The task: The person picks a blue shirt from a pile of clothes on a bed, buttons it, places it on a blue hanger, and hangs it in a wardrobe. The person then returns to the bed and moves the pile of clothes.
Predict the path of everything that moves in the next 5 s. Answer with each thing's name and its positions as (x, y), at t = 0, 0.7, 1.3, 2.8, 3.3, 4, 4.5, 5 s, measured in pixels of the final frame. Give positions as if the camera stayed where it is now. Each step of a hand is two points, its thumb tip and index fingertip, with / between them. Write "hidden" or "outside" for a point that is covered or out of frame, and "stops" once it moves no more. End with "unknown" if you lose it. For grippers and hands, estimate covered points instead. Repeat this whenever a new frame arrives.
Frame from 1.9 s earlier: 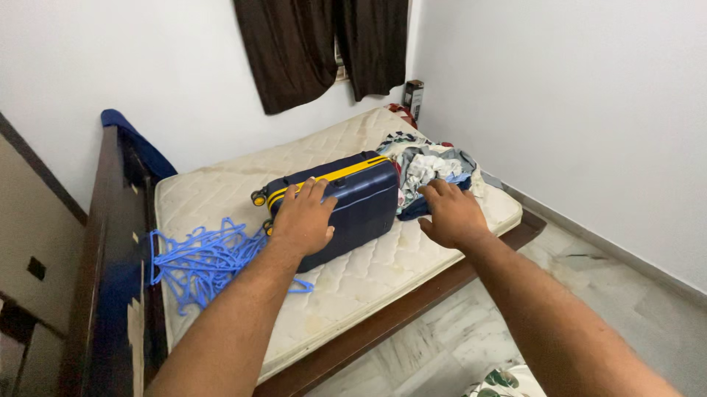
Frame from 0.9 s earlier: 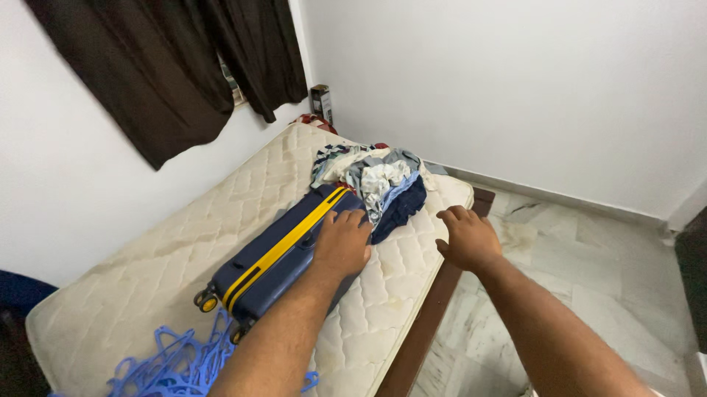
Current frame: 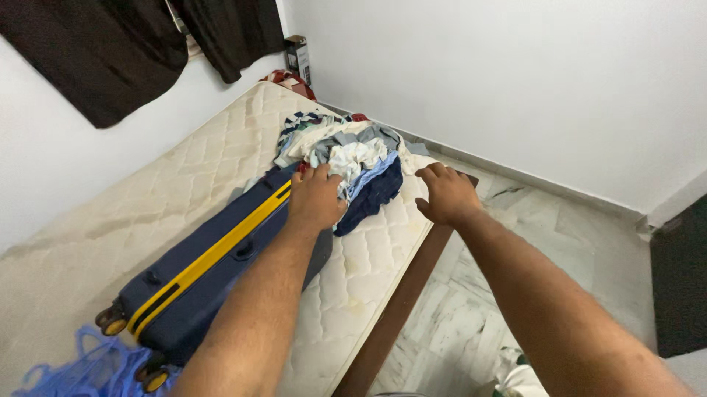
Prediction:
bunch of cream, grey and patterned clothes: (359, 160) (359, 160) (359, 160) (359, 160) (359, 160) (359, 160) (357, 144) (386, 141)
left hand: (343, 204)/(336, 182) (352, 151)/(347, 133) (344, 131)/(337, 114) (332, 120)/(318, 109) (335, 125)/(322, 116) (333, 135)/(320, 130) (340, 135)/(315, 137) (373, 147)/(369, 151)
right hand: (420, 203)/(419, 173) (417, 147)/(417, 124) (400, 116)/(396, 95) (370, 96)/(362, 84) (371, 99)/(361, 89) (366, 117)/(356, 110) (378, 126)/(369, 122) (388, 138)/(372, 138)

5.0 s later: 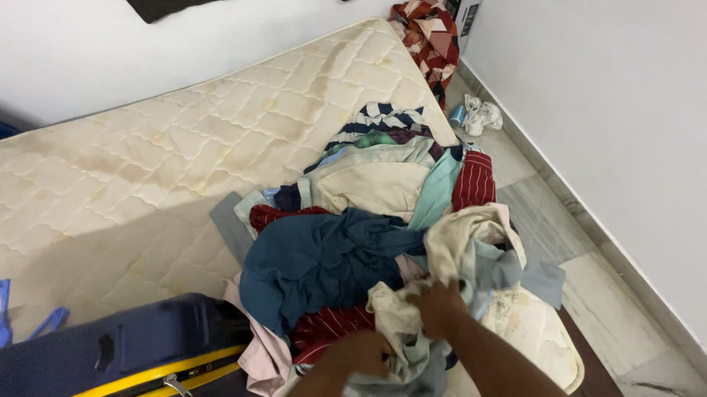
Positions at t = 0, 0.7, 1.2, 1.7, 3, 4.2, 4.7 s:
teal-blue button-up shirt: (320, 262) (355, 254) (377, 288) (407, 341) outside outside outside
bunch of cream, grey and patterned clothes: (447, 292) (471, 330) stops
pale pink shirt: (261, 347) (261, 347) (261, 347) (243, 340) (312, 309) stops
left hand: (382, 340)/(379, 327) (378, 281)/(369, 290) (399, 305)/(387, 314) (351, 309)/(326, 245) outside outside outside
right hand: (429, 335)/(407, 298) (423, 281)/(432, 277) (408, 260)/(400, 261) (441, 273)/(436, 278) outside outside outside

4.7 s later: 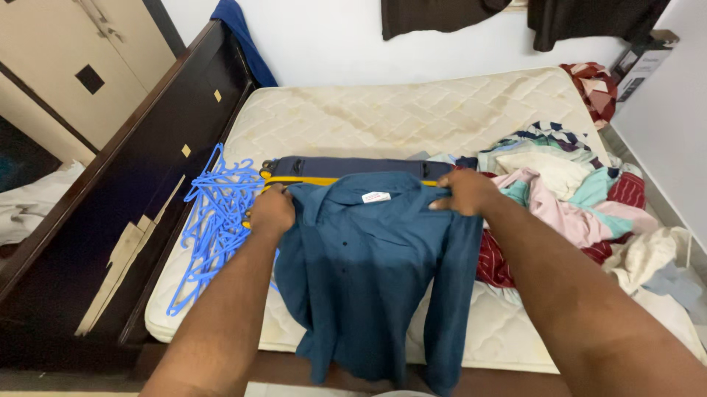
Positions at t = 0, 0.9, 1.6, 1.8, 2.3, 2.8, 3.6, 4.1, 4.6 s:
teal-blue button-up shirt: (370, 270) (383, 222) (367, 216) (367, 218) (367, 217) (365, 214) (370, 219) (360, 218) (342, 204)
left hand: (289, 192)/(285, 192) (307, 149)/(301, 145) (360, 173)/(353, 173) (360, 177)/(356, 178) (361, 182)/(362, 185) (358, 177)/(357, 177) (306, 182)/(288, 187) (276, 155)/(271, 165) (297, 175)/(277, 145)
right hand: (433, 207)/(438, 188) (453, 143)/(463, 122) (358, 204)/(363, 189) (357, 201)/(361, 195) (364, 181)/(363, 183) (366, 181)/(365, 184) (448, 193)/(479, 204) (459, 185)/(466, 196) (421, 194)/(448, 180)

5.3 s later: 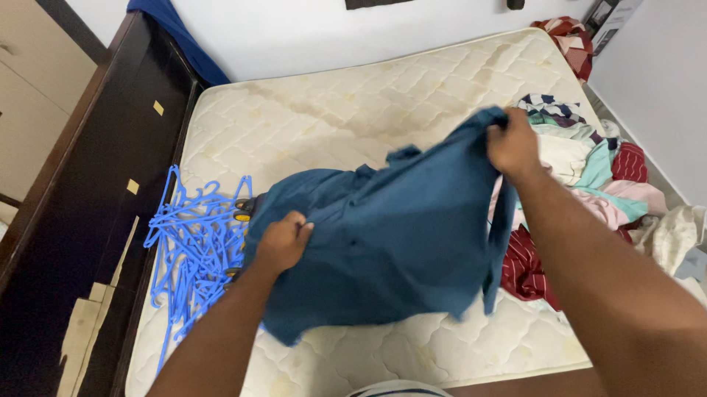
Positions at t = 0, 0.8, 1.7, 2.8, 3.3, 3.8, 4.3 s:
teal-blue button-up shirt: (381, 243) (376, 230) (371, 243) (371, 246) stops
left hand: (310, 224)/(301, 223) (358, 219)/(352, 223) (361, 229)/(361, 235) (259, 242)/(252, 239) (259, 250)/(253, 248) (248, 215)/(242, 205) (336, 238)/(329, 235)
right hand: (489, 128)/(504, 116) (365, 249)/(365, 239) (364, 229)/(365, 237) (475, 232)/(499, 231) (488, 229)/(492, 241) (498, 223)/(499, 231) (435, 229)/(442, 224)

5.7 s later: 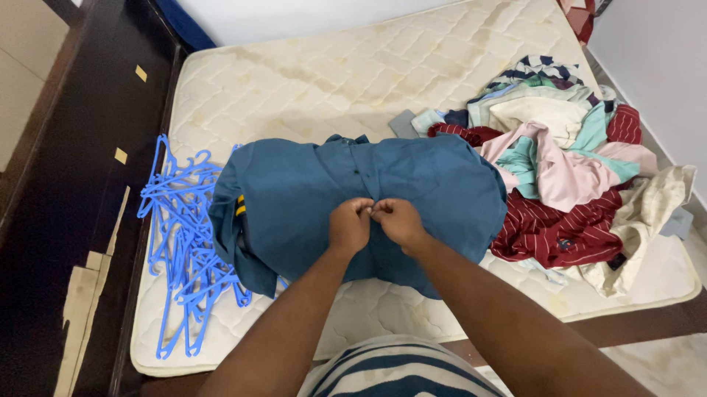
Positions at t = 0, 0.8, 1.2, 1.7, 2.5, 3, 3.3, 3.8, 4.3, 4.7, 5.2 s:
teal-blue button-up shirt: (362, 210) (372, 220) (368, 215) (372, 214) (371, 208) (365, 214) (363, 207) (378, 209) (391, 211) (377, 222) (372, 214)
left hand: (367, 207)/(369, 201) (272, 221)/(253, 219) (261, 230)/(256, 242) (295, 232)/(287, 225) (337, 195)/(329, 191) (447, 150)/(444, 152) (477, 128)/(466, 107) (467, 148)/(471, 134) (396, 186)/(374, 175) (371, 184)/(360, 190) (410, 278)/(407, 274)
right hand: (370, 211)/(370, 215) (478, 206)/(499, 211) (494, 227)/(500, 231) (444, 228)/(453, 220) (452, 179)/(448, 180) (457, 199)/(466, 167) (494, 186)/(484, 189) (558, 162)/(575, 156) (434, 206)/(429, 184) (430, 221)/(429, 217) (440, 272)/(436, 261)

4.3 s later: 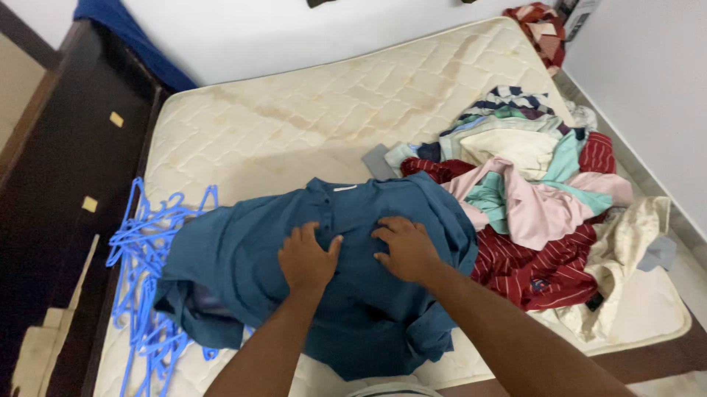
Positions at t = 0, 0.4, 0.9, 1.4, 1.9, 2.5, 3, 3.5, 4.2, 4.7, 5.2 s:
teal-blue button-up shirt: (337, 265) (323, 276) (325, 264) (314, 276) (317, 276) (297, 284) (301, 280) (301, 278) (308, 274) (328, 282) (311, 287)
left hand: (338, 240)/(316, 229) (313, 239)/(303, 244) (366, 331)/(365, 326) (351, 351)/(353, 338) (282, 247)/(287, 237) (377, 283)/(368, 280) (374, 269)/(372, 271) (372, 261)/(369, 263) (359, 379)/(363, 377) (317, 260)/(309, 256) (193, 251)/(185, 243)
right hand: (380, 258)/(374, 234) (374, 277)/(374, 271) (391, 328)/(387, 315) (377, 379)/(365, 326) (394, 280)/(394, 275) (381, 282)/(381, 270) (381, 266)/(379, 274) (382, 260)/(379, 267) (446, 302)/(460, 314) (396, 274)/(394, 258) (299, 268)/(295, 224)

